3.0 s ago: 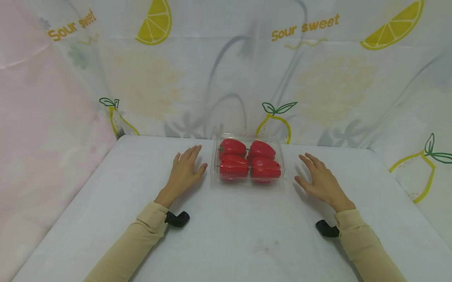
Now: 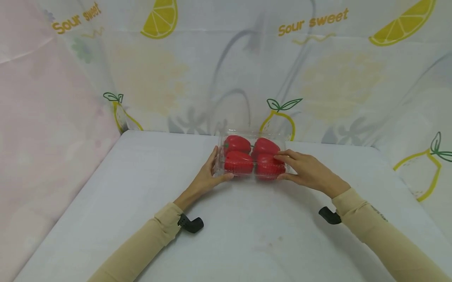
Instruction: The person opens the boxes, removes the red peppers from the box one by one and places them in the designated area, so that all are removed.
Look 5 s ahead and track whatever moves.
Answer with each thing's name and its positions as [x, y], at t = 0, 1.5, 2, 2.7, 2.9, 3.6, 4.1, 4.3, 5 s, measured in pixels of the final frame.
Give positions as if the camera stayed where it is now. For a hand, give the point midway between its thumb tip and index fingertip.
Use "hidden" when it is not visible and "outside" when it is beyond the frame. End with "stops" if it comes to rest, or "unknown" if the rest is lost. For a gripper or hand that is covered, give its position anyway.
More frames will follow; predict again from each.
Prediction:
right hand: [274, 170] [276, 169] [277, 169] [277, 169] [278, 170] [280, 168] [279, 166] [282, 162] [293, 133]

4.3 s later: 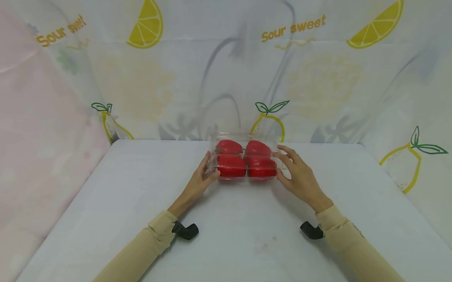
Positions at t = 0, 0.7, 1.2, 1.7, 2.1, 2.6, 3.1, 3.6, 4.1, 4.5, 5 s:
clear plastic clamshell box: [245, 156] [247, 151] [246, 148] [245, 145] stops
right hand: [272, 163] [280, 134] [279, 123] [275, 123] [274, 124] [273, 125] [271, 134] [268, 148] [263, 156] [259, 162] [253, 165]

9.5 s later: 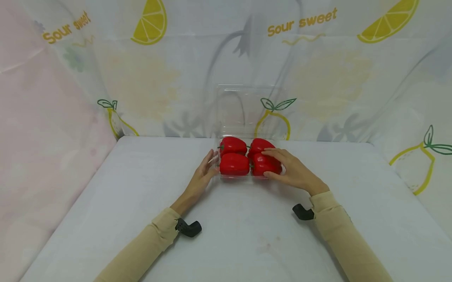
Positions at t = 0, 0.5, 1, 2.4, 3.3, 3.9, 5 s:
red bell pepper: [267, 164] [267, 165] [267, 165] [267, 165] [267, 163] [272, 160] [276, 155]
right hand: [260, 165] [261, 165] [259, 165] [263, 165] [261, 162] [266, 157] [273, 153]

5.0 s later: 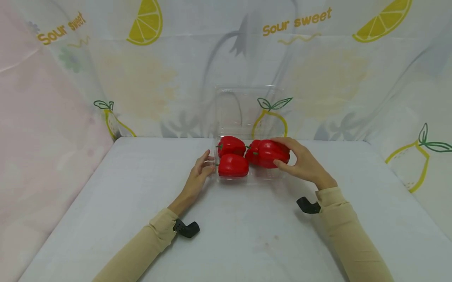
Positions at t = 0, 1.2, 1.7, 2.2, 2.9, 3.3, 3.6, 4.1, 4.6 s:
red bell pepper: [273, 154] [284, 142] [289, 140] [293, 140] [297, 144] [297, 146] stops
right hand: [269, 152] [283, 141] [288, 137] [292, 136] [298, 140] [298, 142] stops

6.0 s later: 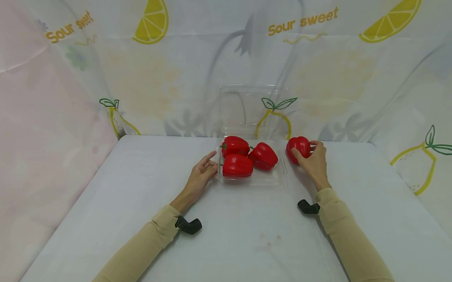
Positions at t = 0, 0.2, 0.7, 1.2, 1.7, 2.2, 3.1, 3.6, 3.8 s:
right hand: [300, 146] [300, 147] [301, 146] [302, 142] [300, 139] [290, 141] [272, 148] [265, 152] [262, 153]

